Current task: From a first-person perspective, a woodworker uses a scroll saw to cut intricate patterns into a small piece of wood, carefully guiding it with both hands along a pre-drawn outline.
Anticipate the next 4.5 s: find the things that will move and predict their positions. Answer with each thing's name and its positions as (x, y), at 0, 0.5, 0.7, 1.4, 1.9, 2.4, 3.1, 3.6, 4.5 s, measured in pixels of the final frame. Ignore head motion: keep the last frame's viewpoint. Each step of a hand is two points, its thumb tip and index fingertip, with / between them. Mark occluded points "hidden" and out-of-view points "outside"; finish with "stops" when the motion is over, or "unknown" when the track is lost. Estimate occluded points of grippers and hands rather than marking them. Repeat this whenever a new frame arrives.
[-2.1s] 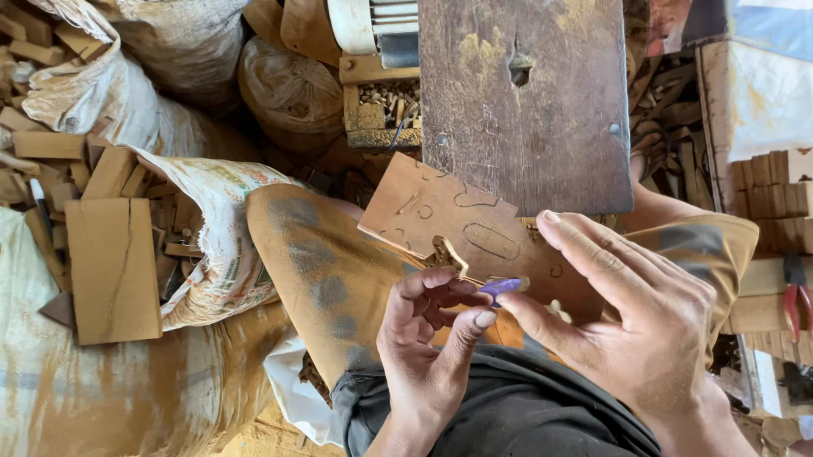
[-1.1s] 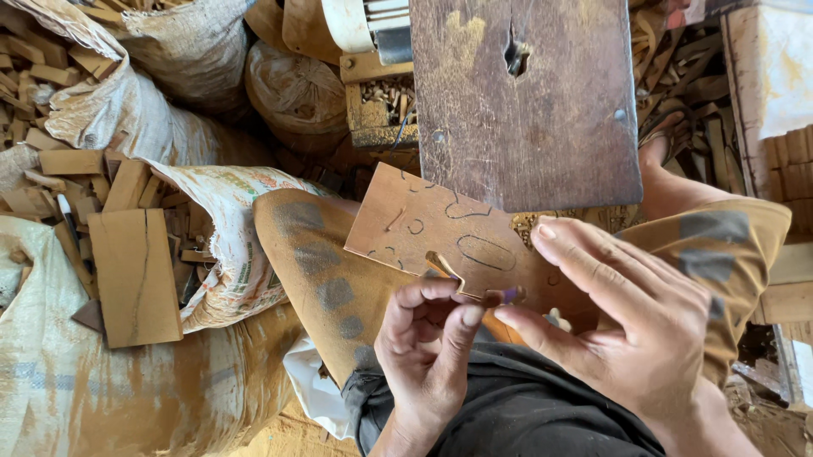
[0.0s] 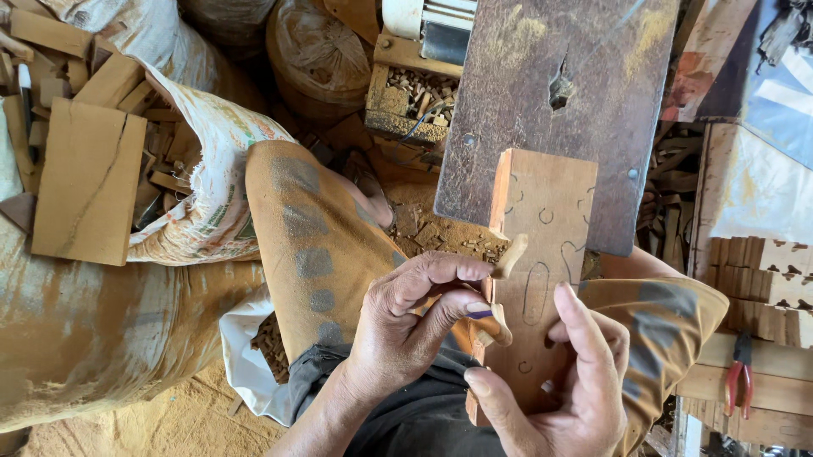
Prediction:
wooden piece with drawn pattern: (535, 289) (531, 285) (529, 254) (577, 140) (576, 113) (577, 107) (578, 105) (576, 103) (593, 89)
thin curved wood offcut: (498, 292) (498, 288) (505, 277) hidden hidden hidden hidden hidden hidden
left hand: (481, 294)/(488, 276) (478, 288)/(487, 273) (480, 278)/(493, 254) (529, 189)/(525, 125) (517, 151)/(520, 92) (525, 134)/(531, 80) (521, 131)/(532, 78) (523, 126)/(531, 75) (522, 159)/(536, 126)
right hand: (471, 370)/(570, 291) (465, 363)/(564, 287) (501, 321)/(556, 244) (624, 169)/(610, 141) (592, 149)/(614, 109) (594, 141)/(615, 108) (593, 137)/(613, 104) (593, 136)/(612, 102) (627, 95)/(615, 62)

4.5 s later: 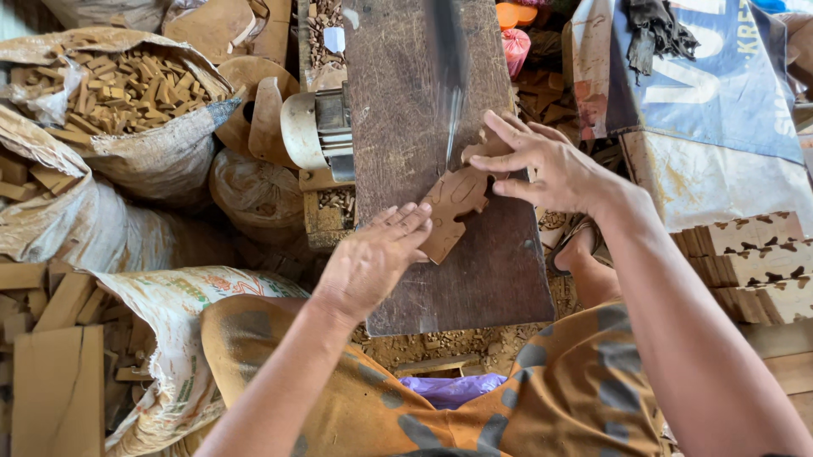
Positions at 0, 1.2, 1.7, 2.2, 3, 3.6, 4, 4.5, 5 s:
wooden piece with drawn pattern: (462, 188) (462, 173) (462, 175) (460, 175) (448, 162) (440, 158) (435, 165) (426, 179) (425, 190)
left hand: (429, 259)/(433, 226) (459, 245)/(456, 225) (445, 241)/(446, 221) (435, 238)/(438, 213) (470, 229)/(450, 208) (416, 161)/(424, 147) (413, 158)/(413, 150) (405, 205)/(389, 193) (429, 231)/(403, 217)
right hand: (487, 189)/(470, 164) (458, 160)/(442, 147) (467, 163)/(456, 142) (469, 161)/(464, 140) (463, 188)/(462, 180) (435, 228)/(454, 189) (461, 216)/(460, 179) (474, 190)/(454, 167) (477, 168)/(437, 157)

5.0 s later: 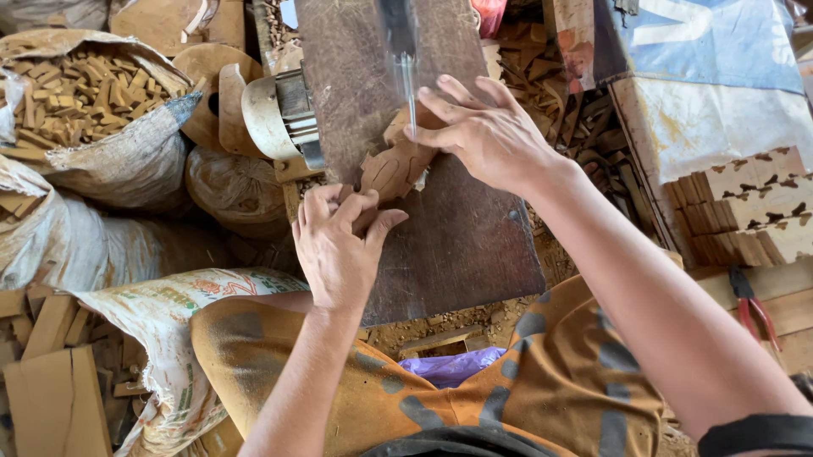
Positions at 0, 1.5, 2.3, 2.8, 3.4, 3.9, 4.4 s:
wooden piece with drawn pattern: (396, 170) (416, 141) (434, 81) (543, 195) (404, 244) (367, 212) (364, 203)
small wood offcut: hidden hidden (412, 140) (238, 295) hidden hidden hidden
left hand: (404, 214)/(376, 202) (404, 140)/(383, 119) (404, 135)/(386, 108) (225, 310)/(228, 294) (227, 359)/(210, 340) (354, 242)/(313, 193) (352, 232)/(313, 186)
right hand: (450, 139)/(406, 132) (444, 186)/(444, 149) (453, 136)/(463, 98) (601, 237)/(561, 234) (461, 278)/(460, 232) (429, 228)/(434, 188) (426, 218)/(432, 178)

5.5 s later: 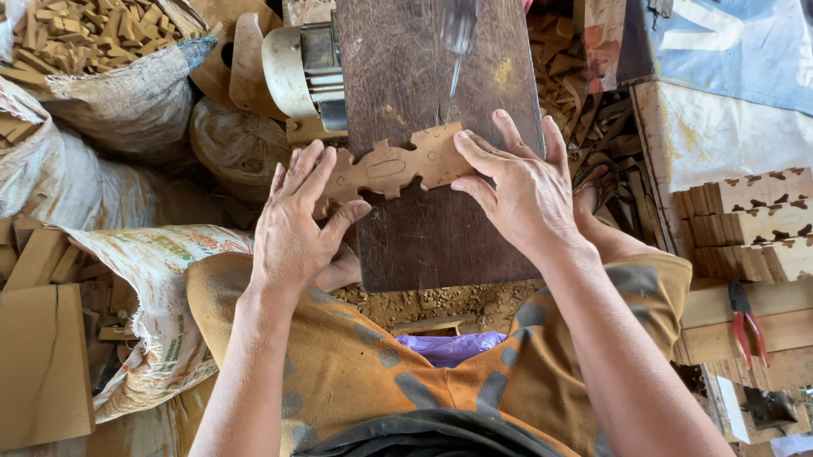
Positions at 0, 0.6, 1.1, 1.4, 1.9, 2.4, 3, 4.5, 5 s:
wooden piece with drawn pattern: (385, 169) (440, 198) (471, 194) (484, 189) (481, 182) (489, 171) (493, 159) (483, 93) (530, 110)
tiny wood offcut: hidden hidden hidden hidden hidden hidden hidden (437, 126) (413, 132)
left hand: (373, 201)/(333, 152) (390, 274)/(405, 246) (464, 280)/(465, 259) (489, 272)/(488, 255) (486, 262)/(488, 246) (509, 259)/(501, 237) (418, 127)/(431, 104) (427, 120)/(418, 138) (397, 140)/(394, 141)
right hand: (455, 182)/(458, 137) (522, 160)/(460, 119) (512, 147)/(455, 111) (507, 139)/(453, 108) (504, 130)/(450, 101) (448, 187)/(444, 97) (458, 174)/(437, 95) (477, 128)/(449, 85) (510, 143)/(514, 108)

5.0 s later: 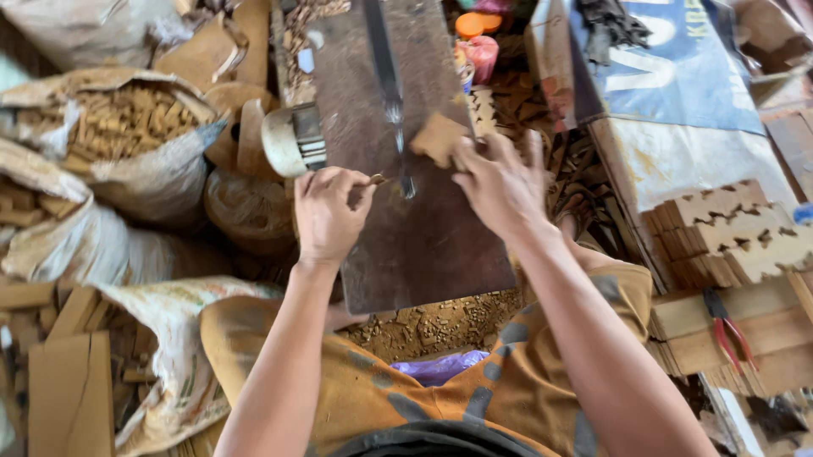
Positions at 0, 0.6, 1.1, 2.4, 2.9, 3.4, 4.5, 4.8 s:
wooden piece with drawn pattern: (470, 155) (459, 180) (449, 202) (449, 184) (450, 176) (445, 152) (415, 136) (413, 133)
left hand: (365, 188)/(362, 189) (203, 421)/(191, 399) (411, 251)/(373, 188) (413, 224)/(385, 178) (423, 220)/(385, 181) (434, 226)/(398, 193) (426, 226)/(417, 197) (422, 224)/(414, 194)

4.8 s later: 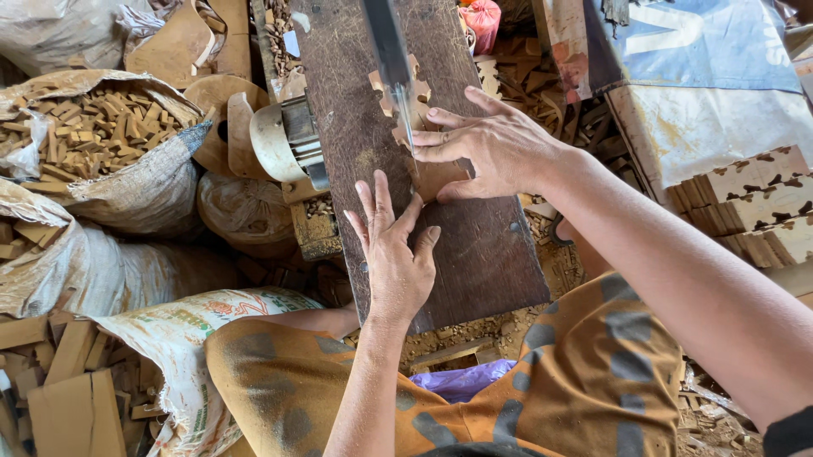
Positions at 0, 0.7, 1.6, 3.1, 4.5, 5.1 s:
wooden piece with drawn pattern: (417, 129) (418, 132) (391, 125) (375, 161) (526, 358) (391, 389)
left hand: (433, 230)/(423, 197) (420, 153)/(393, 113) (413, 152)/(353, 86) (399, 172)/(369, 145) (456, 430)/(437, 329) (359, 395)/(358, 377)
right hand: (440, 200)/(412, 152) (426, 202)/(420, 154) (425, 196)/(430, 145) (429, 175)/(398, 148) (651, 420)/(617, 356) (481, 429)/(470, 388)

